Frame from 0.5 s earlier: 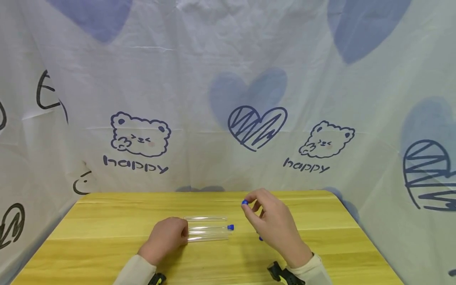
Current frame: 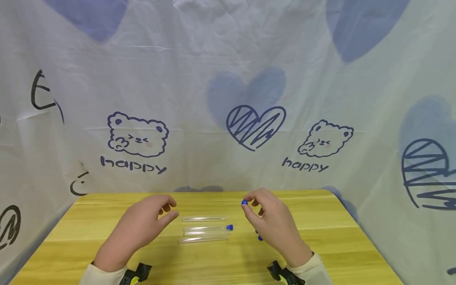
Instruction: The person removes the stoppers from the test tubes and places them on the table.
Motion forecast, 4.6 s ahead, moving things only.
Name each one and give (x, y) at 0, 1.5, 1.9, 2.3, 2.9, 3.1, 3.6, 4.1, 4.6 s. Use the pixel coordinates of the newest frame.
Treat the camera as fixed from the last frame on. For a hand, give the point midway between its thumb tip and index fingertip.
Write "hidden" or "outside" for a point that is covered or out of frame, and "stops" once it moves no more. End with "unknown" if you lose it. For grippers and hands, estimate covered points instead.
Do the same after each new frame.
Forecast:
blue stopper: (244, 203) (243, 208) hidden hidden hidden hidden (251, 225) stops
right hand: (240, 201) (240, 208) (251, 217) (250, 218) (249, 220) (250, 220) (244, 199) (236, 199) (239, 201)

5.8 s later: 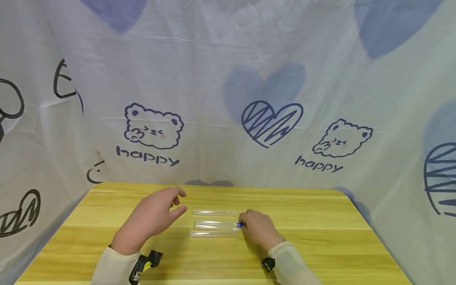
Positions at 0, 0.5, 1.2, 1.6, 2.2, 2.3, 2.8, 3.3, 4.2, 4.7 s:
clear test tube: (216, 223) (216, 225) (219, 210) (220, 198) (222, 202) stops
blue stopper: (240, 225) (240, 227) (246, 210) (251, 201) (252, 200) (253, 200) (253, 202) stops
left hand: (187, 200) (188, 202) (188, 201) (194, 198) (198, 202) stops
right hand: (239, 220) (240, 220) (242, 208) (247, 200) (249, 198) (249, 198) (248, 201) stops

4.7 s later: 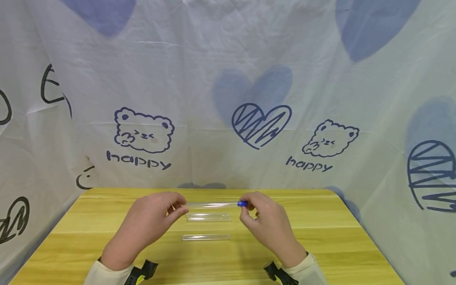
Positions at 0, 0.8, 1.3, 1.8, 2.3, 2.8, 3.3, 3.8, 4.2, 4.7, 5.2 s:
clear test tube: (211, 205) (211, 205) (210, 205) (209, 204) (209, 204) (209, 204) (208, 203) (206, 208) (209, 222) (208, 229) (207, 232)
left hand: (188, 206) (188, 206) (186, 204) (185, 202) (185, 202) (186, 202) (188, 199) (188, 206) (191, 216) (190, 221) (188, 223)

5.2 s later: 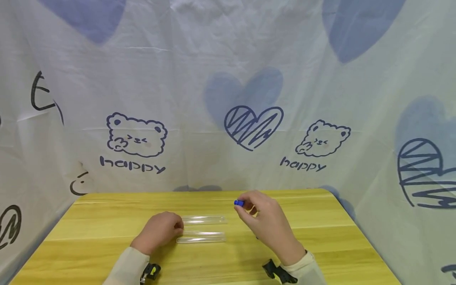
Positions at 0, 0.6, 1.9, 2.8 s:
blue stopper: (239, 203) (238, 203) (242, 204) (250, 222)
left hand: (183, 226) (176, 200) stops
right hand: (234, 203) (233, 202) (238, 203) (243, 221)

